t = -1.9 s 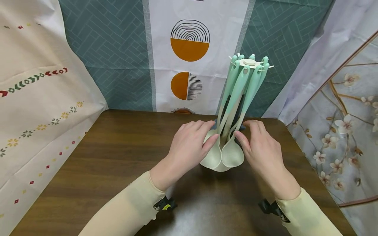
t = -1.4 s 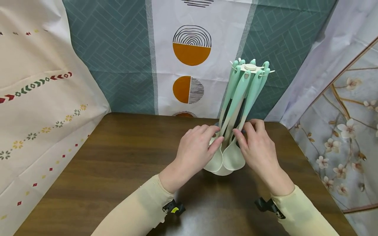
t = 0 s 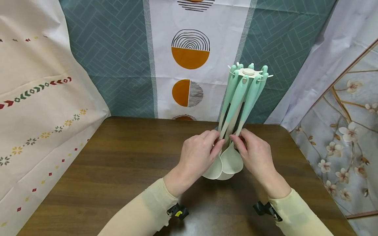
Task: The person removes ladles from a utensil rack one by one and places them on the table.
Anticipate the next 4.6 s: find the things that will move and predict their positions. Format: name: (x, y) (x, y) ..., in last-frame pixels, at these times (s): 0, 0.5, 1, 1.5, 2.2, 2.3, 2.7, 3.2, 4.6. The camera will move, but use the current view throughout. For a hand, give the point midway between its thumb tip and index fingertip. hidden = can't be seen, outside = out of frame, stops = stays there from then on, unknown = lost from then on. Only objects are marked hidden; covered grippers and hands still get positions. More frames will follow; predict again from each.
white perforated ladle with mint handle: (224, 129) (220, 129) (209, 129) (193, 129) (180, 126) (178, 127) (167, 128) (151, 130) (134, 137)
left hand: (220, 141) (216, 141) (205, 139) (190, 138) (177, 135) (175, 135) (164, 136) (149, 138) (130, 145)

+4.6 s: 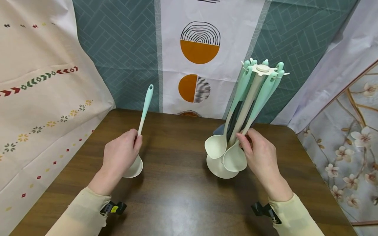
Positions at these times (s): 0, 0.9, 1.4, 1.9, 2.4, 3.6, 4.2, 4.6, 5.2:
white perforated ladle with mint handle: (140, 131) (125, 138) (123, 140) (121, 142) (118, 144) (110, 149) stops
left hand: (135, 140) (119, 145) (117, 146) (115, 148) (114, 149) (105, 155) (101, 157) stops

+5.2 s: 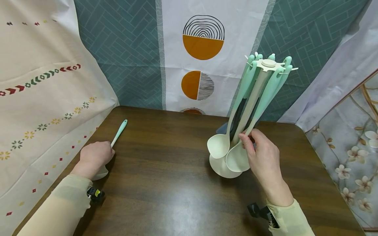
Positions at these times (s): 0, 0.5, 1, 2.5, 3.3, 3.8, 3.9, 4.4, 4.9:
left hand: (106, 155) (106, 153) (105, 155) (110, 154) (129, 133) (153, 131) (157, 131) (178, 133) (198, 131)

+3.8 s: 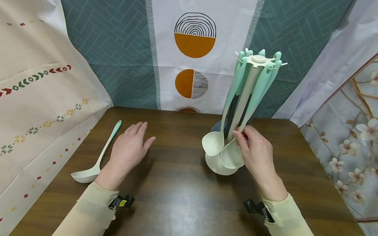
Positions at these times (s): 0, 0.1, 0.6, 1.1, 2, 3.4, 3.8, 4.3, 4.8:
left hand: (147, 131) (151, 131) (172, 132) (191, 130) (214, 122) (223, 124) stops

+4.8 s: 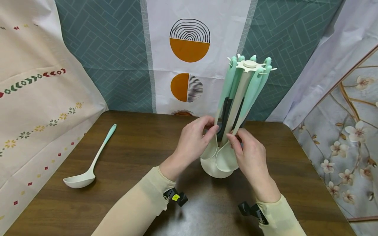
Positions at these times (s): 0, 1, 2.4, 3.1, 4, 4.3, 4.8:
white ladle with mint handle: (218, 115) (200, 114) (165, 128) (152, 136) (138, 144) (133, 148) (128, 150)
left hand: (215, 127) (199, 124) (161, 135) (148, 143) (135, 149) (129, 153) (125, 155)

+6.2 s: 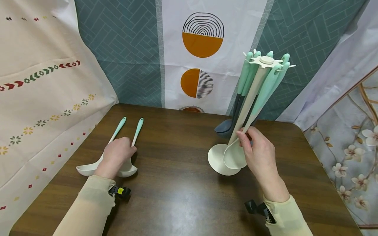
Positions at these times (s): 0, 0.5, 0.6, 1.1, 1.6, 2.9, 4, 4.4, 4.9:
left hand: (129, 151) (128, 153) (128, 153) (128, 152) (128, 152) (146, 129) (171, 129) (175, 129) (183, 129)
right hand: (238, 137) (239, 137) (238, 137) (238, 137) (238, 137) (238, 136) (238, 136) (237, 137) (252, 129)

